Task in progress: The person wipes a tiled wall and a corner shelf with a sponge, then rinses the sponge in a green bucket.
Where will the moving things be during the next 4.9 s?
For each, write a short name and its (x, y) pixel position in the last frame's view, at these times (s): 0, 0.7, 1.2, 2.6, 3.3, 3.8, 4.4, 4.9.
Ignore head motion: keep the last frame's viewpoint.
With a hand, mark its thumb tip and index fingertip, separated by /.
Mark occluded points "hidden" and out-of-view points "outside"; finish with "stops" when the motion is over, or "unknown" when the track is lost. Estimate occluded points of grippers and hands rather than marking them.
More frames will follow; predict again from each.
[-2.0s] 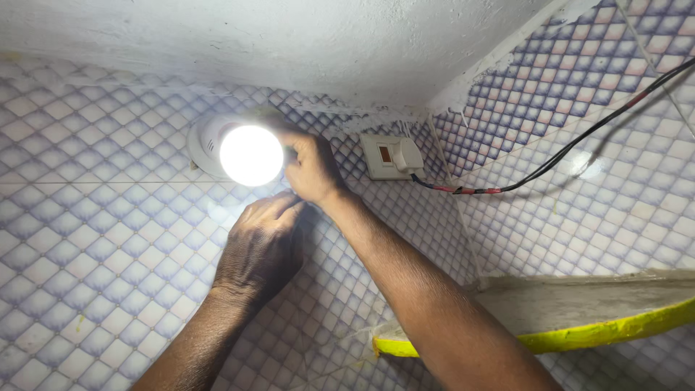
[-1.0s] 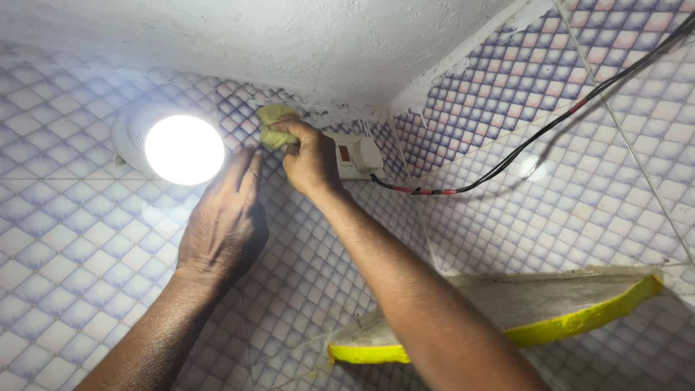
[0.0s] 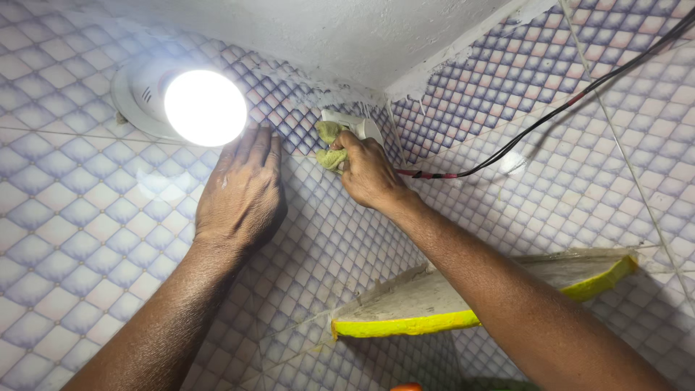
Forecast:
yellow-green sponge: (330, 146) (312, 148) (333, 151) (318, 121) (320, 120) (342, 156) (365, 128) (351, 133)
left hand: (265, 172)/(270, 131) (271, 176)/(273, 134) (270, 172)/(270, 138) (325, 173)/(309, 138) (314, 163)/(305, 146) (307, 148)/(308, 136) (306, 149)/(313, 130) (308, 159)/(311, 129)
right hand: (354, 165)/(338, 149) (331, 170)/(322, 147) (346, 164)/(346, 145) (326, 119)/(336, 103) (326, 119)/(333, 106) (349, 172)/(352, 156) (378, 124)/(377, 113) (365, 132)/(359, 121)

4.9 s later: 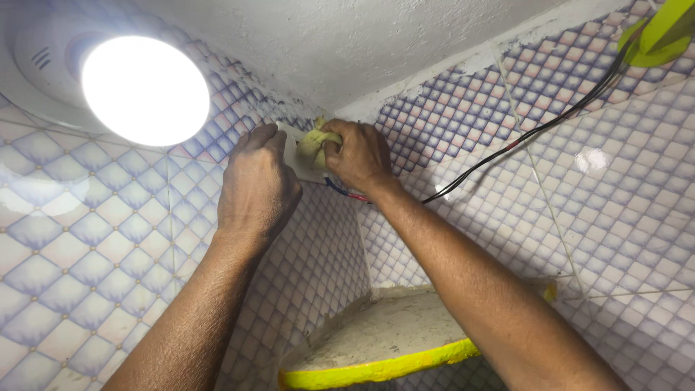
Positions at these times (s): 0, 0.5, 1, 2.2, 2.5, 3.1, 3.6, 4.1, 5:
yellow-green sponge: (316, 144) (337, 156) (338, 129) (275, 223) (245, 206) (235, 274) (243, 318) (238, 311) (63, 270)
left hand: (271, 168)/(277, 133) (271, 170)/(281, 142) (270, 177)/(280, 141) (217, 262)/(222, 211) (156, 293)/(170, 224) (207, 296)/(225, 220) (227, 300)/(232, 254) (243, 325)/(216, 262) outside
right hand: (333, 144)/(326, 133) (346, 151)/(338, 140) (353, 125)/(349, 109) (290, 241)/(279, 217) (255, 214)/(251, 168) (265, 275)/(241, 235) (297, 216)/(280, 159) (290, 335)/(298, 344) (116, 288)/(88, 234)

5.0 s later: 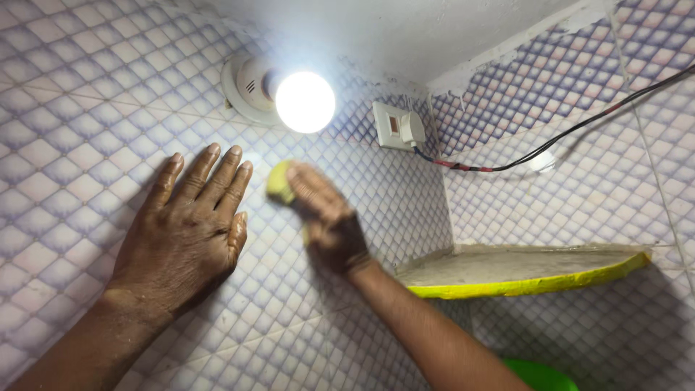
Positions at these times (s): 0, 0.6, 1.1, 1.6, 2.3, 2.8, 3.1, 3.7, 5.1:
yellow-green sponge: (283, 188) (333, 155) (291, 181) (248, 203) (339, 157) (255, 151) (307, 150) (227, 169) (146, 182)
left hand: (244, 217)/(245, 160) (235, 206)/(237, 160) (228, 209)/(233, 167) (227, 214)/(236, 174) (168, 178)/(161, 114) (159, 154)/(159, 97) (165, 158)/(167, 105) (151, 157)/(161, 111) outside
right hand: (303, 199)/(293, 171) (339, 175)/(341, 147) (303, 202)/(298, 176) (274, 232)/(263, 207) (346, 169)/(349, 143) (274, 190)/(264, 154) (319, 157)/(315, 132) (251, 205)/(230, 159) (184, 225)/(160, 180)

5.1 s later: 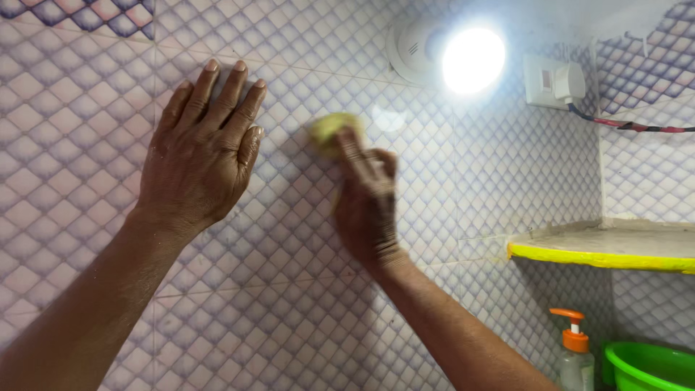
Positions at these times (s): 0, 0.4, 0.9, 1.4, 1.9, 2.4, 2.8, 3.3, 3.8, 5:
yellow-green sponge: (335, 136) (335, 130) (239, 173) (201, 234) (201, 221) (226, 201) (183, 266) (69, 163) (141, 189) (121, 169)
left hand: (259, 130)/(259, 83) (219, 176)/(218, 123) (211, 195)/(210, 151) (162, 186)/(163, 146) (169, 211)/(150, 142) (111, 212)/(104, 143) (90, 233)/(80, 154) (80, 212)/(81, 165) (120, 168)/(125, 141) (163, 223)/(169, 167)
right hand: (354, 169)/(345, 134) (354, 141)/(341, 121) (259, 203)/(239, 175) (242, 238)/(221, 222) (227, 225)/(203, 214) (248, 210)/(234, 195) (212, 253)/(193, 255) (113, 215)/(93, 159) (193, 128)/(188, 81) (190, 125)/(180, 90)

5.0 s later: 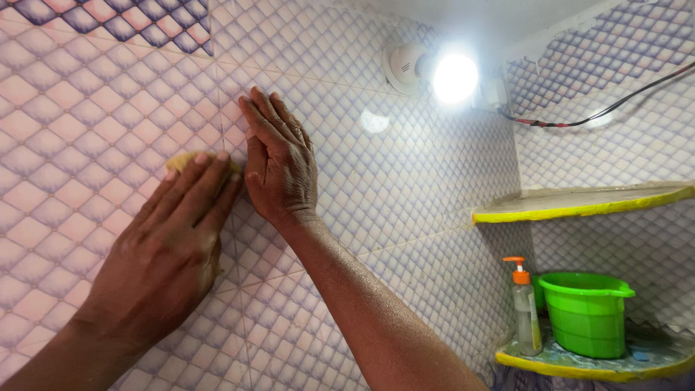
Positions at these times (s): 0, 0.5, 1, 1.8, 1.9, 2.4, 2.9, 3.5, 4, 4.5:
yellow-green sponge: (199, 166) (220, 190) (265, 133) (171, 93) (196, 82) (201, 75) (262, 72) (308, 154) (296, 185) (283, 171)
left hand: (235, 216)/(244, 162) (240, 244)/(259, 193) (284, 191)/(292, 144) (219, 144)/(207, 67) (259, 145)/(260, 82) (235, 94)/(245, 44) (263, 96)/(276, 50) (312, 199)/(329, 157) (300, 236)/(325, 194) (272, 206)/(300, 162)
right hand: (249, 126)/(239, 93) (270, 135)/(263, 99) (301, 133)/(303, 100) (294, 147)/(293, 112) (304, 137)/(308, 106) (365, 129)/(356, 107) (370, 135)/(360, 111) (370, 127)/(358, 101) (354, 137)/(342, 110) (350, 138)/(340, 112)

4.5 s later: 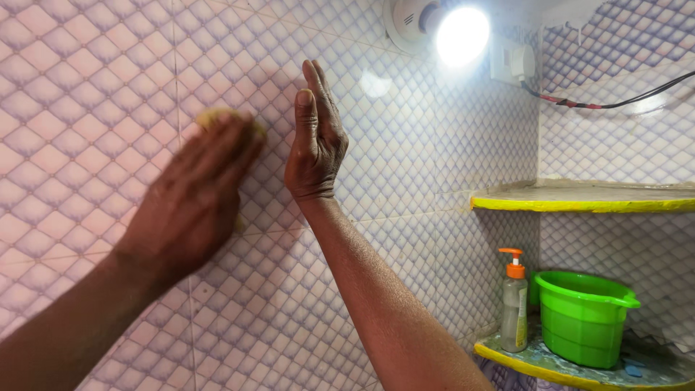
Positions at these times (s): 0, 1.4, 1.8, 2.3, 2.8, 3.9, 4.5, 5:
yellow-green sponge: (226, 125) (208, 112) (211, 116) (197, 168) (177, 152) (315, 103) (104, 80) (56, 173)
left hand: (212, 163)/(245, 116) (229, 153)/(180, 80) (243, 251)/(198, 109) (223, 248)/(181, 110) (120, 139)/(103, 80) (113, 193)/(107, 129) (21, 197)/outside (43, 237)/outside
right hand: (307, 94)/(307, 65) (195, 153)/(200, 113) (168, 182)/(211, 108) (213, 185)/(220, 141) (175, 206)/(160, 160) (324, 127)/(319, 80) (129, 126)/(120, 71) (90, 240)/(61, 202)

